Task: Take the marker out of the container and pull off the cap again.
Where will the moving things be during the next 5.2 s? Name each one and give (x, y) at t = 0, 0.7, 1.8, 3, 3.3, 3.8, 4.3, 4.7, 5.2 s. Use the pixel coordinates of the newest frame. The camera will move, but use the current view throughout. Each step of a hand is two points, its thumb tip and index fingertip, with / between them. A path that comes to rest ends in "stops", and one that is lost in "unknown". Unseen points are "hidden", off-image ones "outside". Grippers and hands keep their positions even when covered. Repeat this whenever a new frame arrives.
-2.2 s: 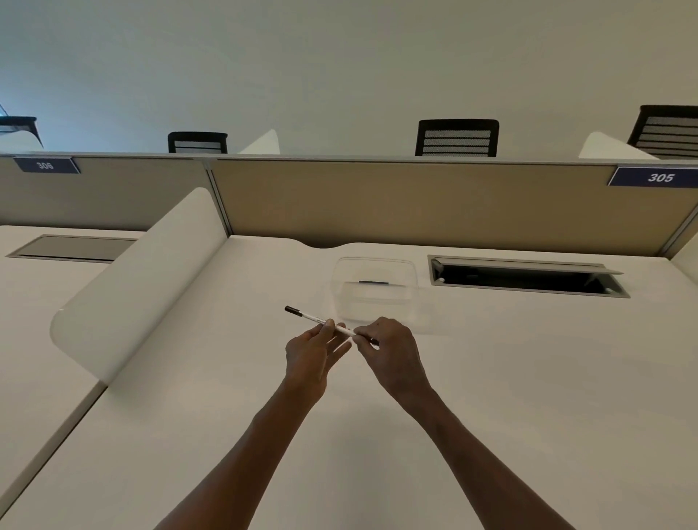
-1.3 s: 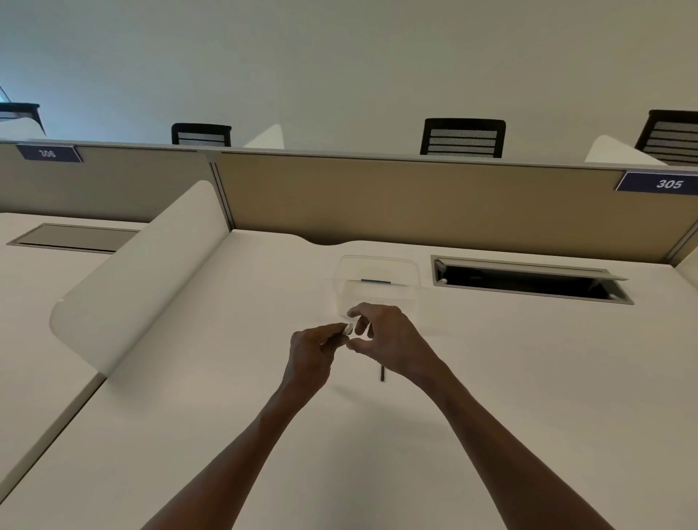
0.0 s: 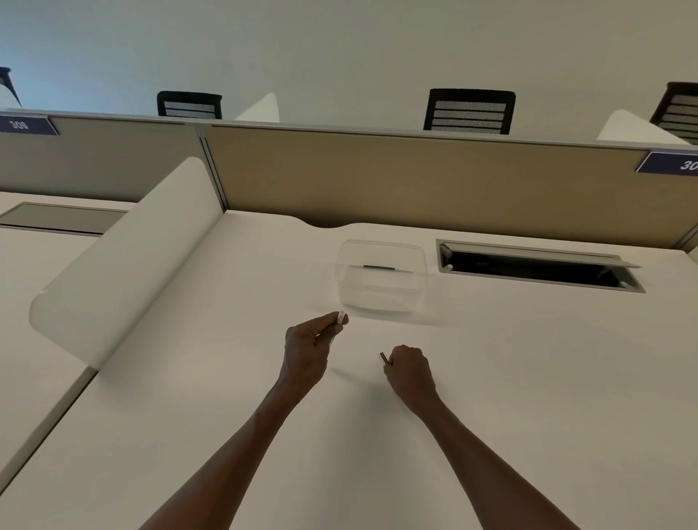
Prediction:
white marker with black end: (333, 325) (336, 326) (337, 329) (333, 338) (331, 330) (328, 320) (322, 310) (316, 310) (313, 309)
small black marker cap: (385, 358) (381, 320) (369, 318) (376, 327) hidden hidden hidden (360, 315) hidden
left hand: (333, 326)/(339, 315) (338, 326)/(345, 313) (344, 329)/(353, 315) (359, 334)/(368, 322) (356, 332)/(367, 322) (357, 332)/(360, 309) (338, 308)/(349, 319) (332, 306)/(342, 309) (329, 307)/(339, 309)
right hand: (392, 369)/(393, 371) (391, 326)/(388, 328) (375, 322)/(370, 317) (378, 330)/(375, 333) (378, 329)/(383, 341) (373, 320)/(375, 338) (368, 317)/(372, 325) (354, 326)/(358, 306) (356, 316)/(360, 307)

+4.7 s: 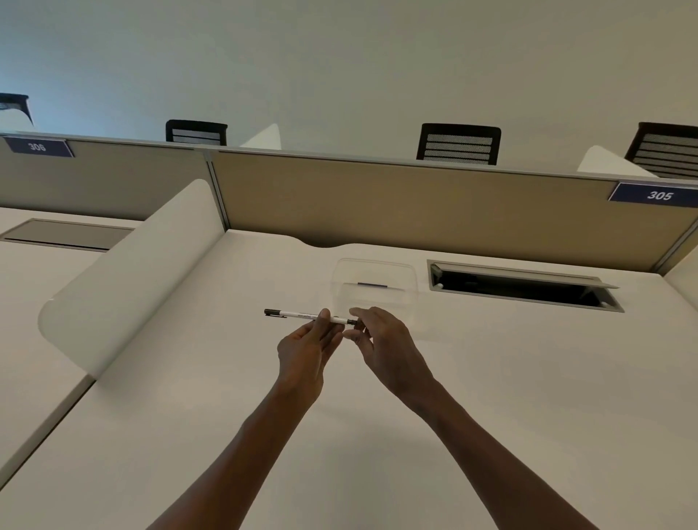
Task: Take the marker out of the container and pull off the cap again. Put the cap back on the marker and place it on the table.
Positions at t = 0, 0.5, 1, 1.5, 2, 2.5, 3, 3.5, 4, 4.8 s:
white marker with black end: (312, 317) (309, 316) (311, 316) (314, 314) (317, 313) (308, 309) (306, 309) (312, 301) stops
right hand: (346, 332)/(351, 315) (348, 322)/(353, 316) (354, 324)/(360, 329) (358, 321)/(358, 347) (356, 321)/(362, 349) (346, 320)/(357, 331) (345, 318)/(351, 340) (349, 303)/(353, 328) (346, 306)/(349, 334) (344, 317)/(358, 329)

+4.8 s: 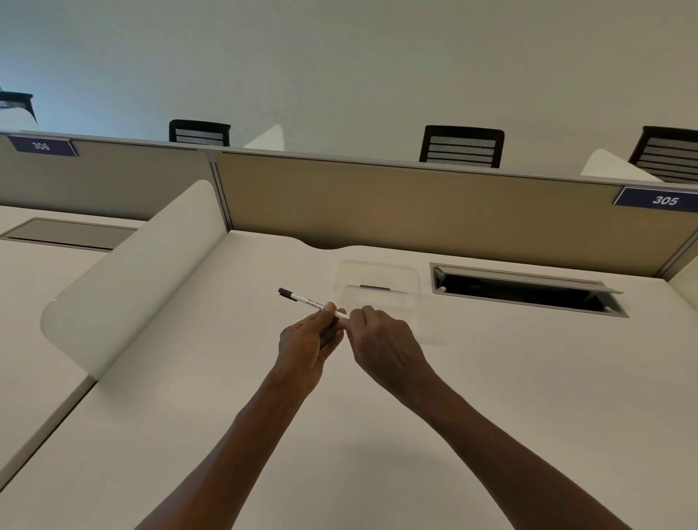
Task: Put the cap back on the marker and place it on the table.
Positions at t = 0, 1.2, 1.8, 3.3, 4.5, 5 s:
white marker with black end: (318, 306) (330, 314) (369, 314) (391, 350) (383, 327) (384, 318)
left hand: (332, 307)/(340, 310) (344, 311)/(351, 315) (333, 336)/(340, 356) (339, 375)/(315, 347) (338, 375)/(314, 347) (347, 332)/(355, 334)
right hand: (347, 321)/(361, 333) (351, 324)/(359, 308) (387, 285)/(380, 284) (386, 284)/(391, 309) (398, 269)/(392, 297) (413, 279)/(400, 286)

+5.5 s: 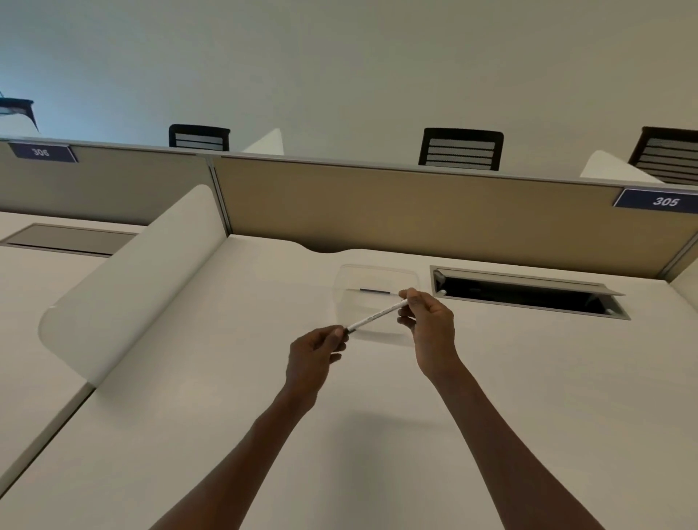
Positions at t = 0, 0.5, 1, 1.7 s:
white marker with black end: (375, 316) (357, 340) (356, 360) (362, 381)
left hand: (340, 333)/(346, 331) (334, 321)/(334, 314) (348, 332)/(354, 326) (337, 381)/(326, 351)
right hand: (409, 294)/(398, 296) (384, 366)/(384, 365) (362, 381)/(361, 383) (366, 396)/(367, 397)

